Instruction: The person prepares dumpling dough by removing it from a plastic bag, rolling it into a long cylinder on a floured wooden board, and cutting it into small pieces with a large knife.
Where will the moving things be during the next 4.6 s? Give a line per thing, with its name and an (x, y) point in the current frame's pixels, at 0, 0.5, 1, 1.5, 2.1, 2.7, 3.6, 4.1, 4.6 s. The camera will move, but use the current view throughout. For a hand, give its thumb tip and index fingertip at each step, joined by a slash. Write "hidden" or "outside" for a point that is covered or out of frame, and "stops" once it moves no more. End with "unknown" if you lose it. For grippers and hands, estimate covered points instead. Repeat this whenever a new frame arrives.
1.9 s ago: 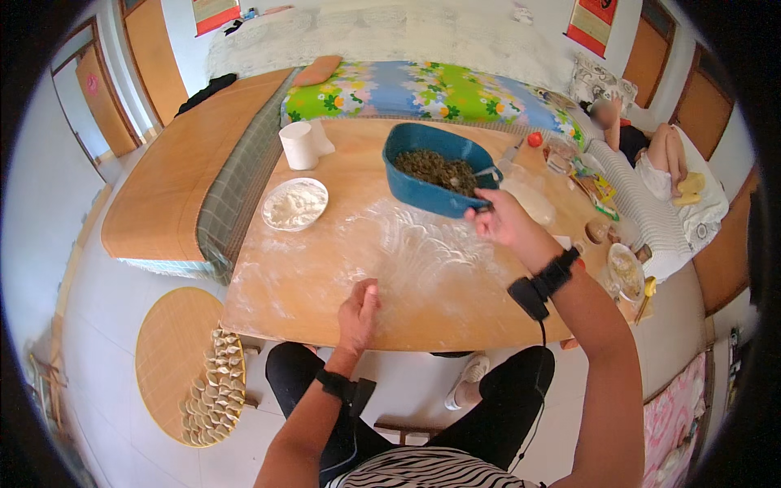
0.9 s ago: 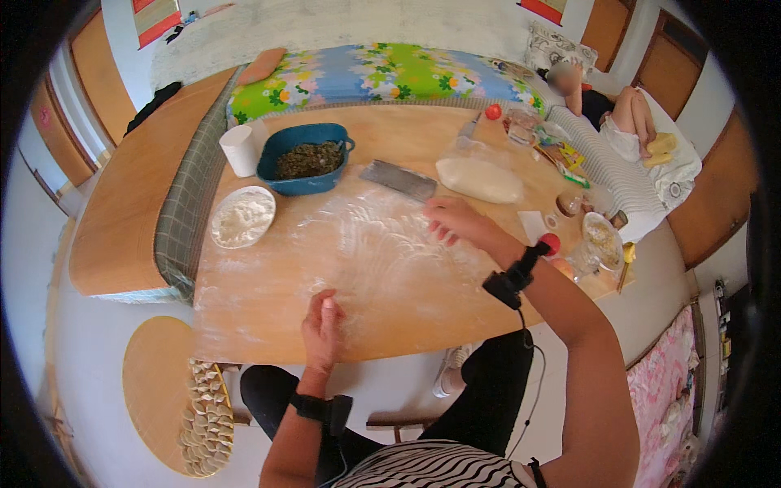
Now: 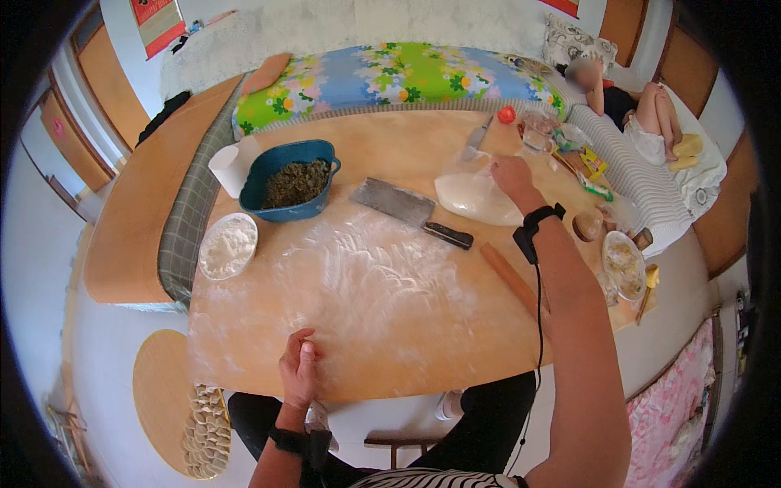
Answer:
large lump of dough: (477, 199) (477, 214) (505, 204) (397, 386) (272, 448) (294, 412) (327, 443) (401, 471) (393, 463)
clear plastic bag: (480, 190) (483, 204) (509, 195) (414, 354) (286, 436) (285, 438) (336, 469) (405, 449) (366, 466)
left hand: (308, 341)/(312, 333) (306, 338)/(311, 330) (311, 335)/(316, 328) (362, 306)/(412, 299) (226, 388)/(273, 342) (224, 386)/(259, 356) (268, 396)/(334, 366) (356, 400)/(403, 390) (316, 398)/(381, 386)
right hand: (493, 167)/(493, 171) (490, 237)/(496, 237) (501, 161)/(505, 163) (427, 257)/(421, 258) (385, 445)/(402, 404) (392, 425)/(398, 437) (385, 441)/(410, 388) (416, 291)/(404, 305) (421, 380)/(411, 358)

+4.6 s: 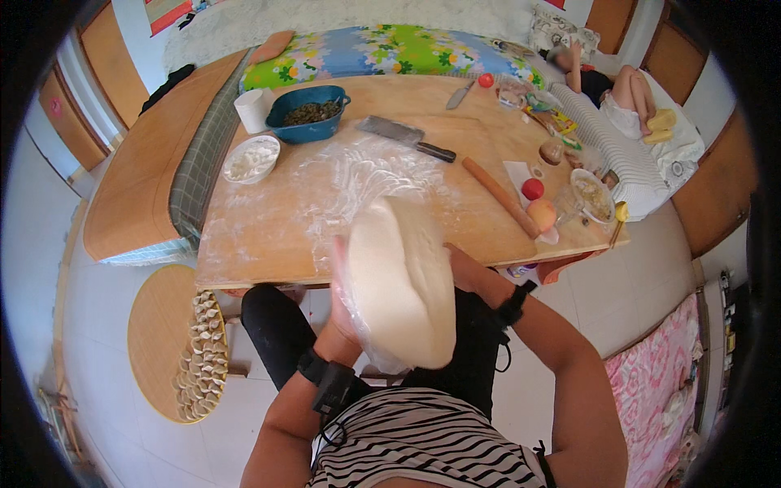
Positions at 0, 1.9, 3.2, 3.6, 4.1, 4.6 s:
large lump of dough: (402, 283) (379, 300) (368, 221) (373, 222) (373, 213) (369, 229)
clear plastic bag: (372, 320) (363, 298) (283, 252) (312, 240) (383, 240) (483, 119)
left hand: (328, 247)/(385, 233) (349, 210)/(354, 212) (189, 247)/(196, 180) (220, 231)/(240, 187) (315, 175)/(337, 161) (380, 215)/(367, 184)
right hand: (416, 259)/(406, 245) (409, 285)/(379, 279) (367, 193)/(373, 185) (365, 209)/(379, 179) (409, 226)/(397, 228) (458, 142)/(471, 117)

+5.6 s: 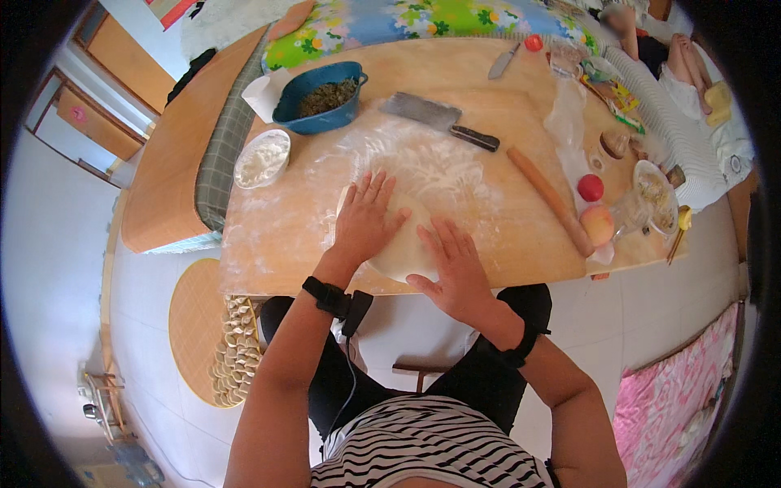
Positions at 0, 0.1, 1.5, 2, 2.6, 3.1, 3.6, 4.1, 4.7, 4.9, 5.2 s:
large lump of dough: (397, 234) (394, 238) (387, 234) (392, 233) (411, 235) (413, 235) (416, 237) (414, 243) stops
cleaver with black handle: (434, 118) (434, 118) (434, 118) (434, 118) (433, 115) (376, 170) (365, 180) (345, 183) (401, 197) (414, 219) (418, 222)
left hand: (404, 213)/(390, 177) (406, 218)/(393, 182) (454, 235)/(438, 191) (474, 250)/(458, 206) (393, 192)/(363, 163) (379, 198)/(351, 186) (377, 199)/(354, 185) (377, 206)/(357, 190) (385, 217)/(369, 197) (398, 224)/(389, 208) (396, 227)/(389, 214)
right hand: (415, 278)/(427, 229) (411, 285)/(418, 237) (457, 252)/(469, 218) (504, 222)/(512, 191) (477, 143)/(472, 126) (436, 195)/(432, 178) (425, 198)/(413, 172) (397, 209)/(387, 181) (476, 234)/(468, 198) (486, 256)/(475, 221) (491, 262)/(479, 226)

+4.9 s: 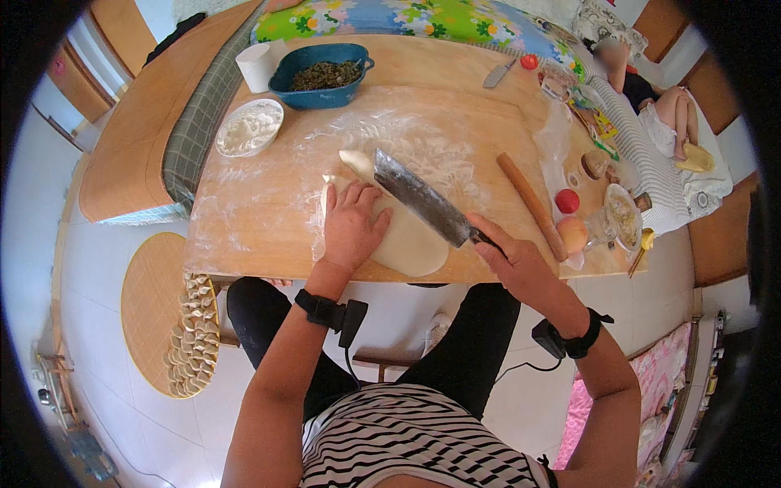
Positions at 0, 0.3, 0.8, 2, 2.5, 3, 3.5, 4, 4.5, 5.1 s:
large lump of dough: (395, 235) (396, 234) (396, 237) (390, 240) (387, 234) (380, 227) (383, 229) (380, 265) (399, 266) (485, 252)
cleaver with black handle: (430, 204) (434, 207) (417, 203) (407, 205) (418, 219) (490, 177) (477, 156) (481, 168) stops
left hand: (386, 211)/(379, 194) (384, 213)/(378, 200) (381, 218)/(378, 205) (370, 223)/(384, 211) (362, 209)/(358, 187) (352, 191)/(329, 178) (359, 210)/(347, 184) (376, 277)/(371, 226) (354, 209)/(362, 183) (488, 343)/(525, 314)
right hand: (481, 248)/(472, 214) (485, 255)/(475, 219) (465, 250)/(454, 216) (443, 274)/(436, 237) (453, 284)/(454, 244) (502, 231)/(504, 202) (491, 207)/(491, 183) (409, 305)/(421, 234) (433, 300)/(401, 277) (525, 244)/(476, 232)

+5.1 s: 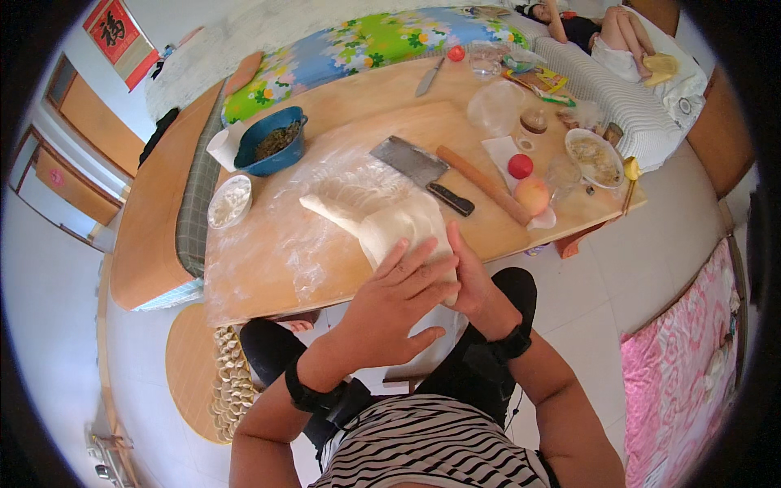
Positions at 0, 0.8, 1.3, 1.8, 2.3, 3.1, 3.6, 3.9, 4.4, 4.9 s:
large lump of dough: (406, 242) (468, 237) (494, 239) (471, 233) (354, 295) (299, 299) (335, 242) (357, 230) (365, 240) (325, 283)
clear plastic bag: (497, 107) (498, 108) (481, 93) (305, 164) (260, 245) (288, 290) (344, 231) (357, 229) (364, 270) (328, 281)
left hand: (433, 322)/(456, 285) (466, 152)/(472, 142) (450, 104)/(447, 93) (232, 158)/(242, 149) (182, 233)/(195, 220) (305, 357)/(234, 265) (314, 328)/(293, 306) (352, 367)/(348, 350) (277, 319)/(266, 256) (306, 298)/(303, 242)
right hand: (453, 222)/(407, 228) (500, 232)/(465, 226) (523, 231)/(488, 219) (503, 217)/(459, 214) (376, 292)/(346, 267) (306, 311)/(301, 245) (385, 237)/(336, 224) (398, 217)/(345, 204) (398, 234)/(345, 221) (339, 307)/(345, 241)

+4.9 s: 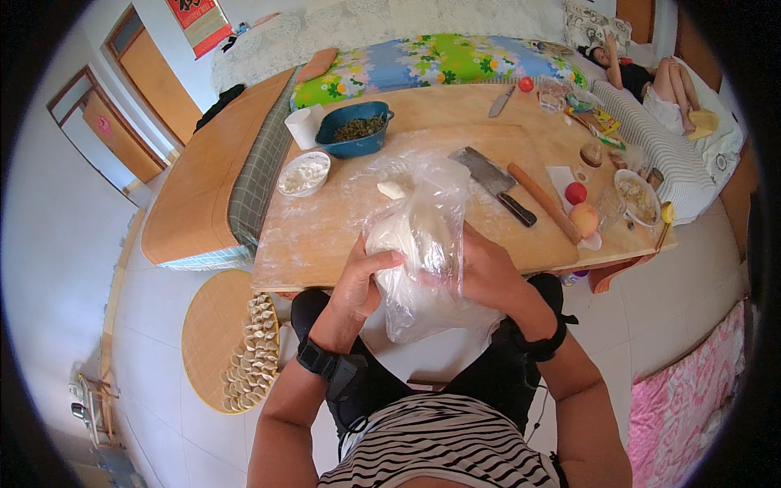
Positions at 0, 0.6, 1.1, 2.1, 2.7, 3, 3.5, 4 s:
large lump of dough: (412, 253) (413, 254) (498, 140) (503, 132) stops
clear plastic bag: (421, 248) (420, 253) (504, 140) (505, 129) stops
cleaver with black handle: (491, 179) (491, 179) (491, 179) (480, 154) stops
long strip of dough: (393, 192) (393, 192) (393, 192) (424, 222) (414, 243) (410, 217) (293, 189) (272, 192)
left hand: (403, 256)/(399, 211) (402, 232)/(414, 223) (380, 206)/(378, 191) (387, 245)/(391, 225) (403, 262)/(408, 235) (420, 243)/(420, 215) (303, 196)/(306, 181) (286, 196)/(283, 180)
right hand: (426, 274)/(437, 218) (437, 287)/(439, 226) (511, 126)/(504, 127) (516, 190)/(507, 173) (451, 258)/(440, 238) (429, 227)/(415, 197) (421, 238)/(422, 208) (371, 290)/(360, 256)

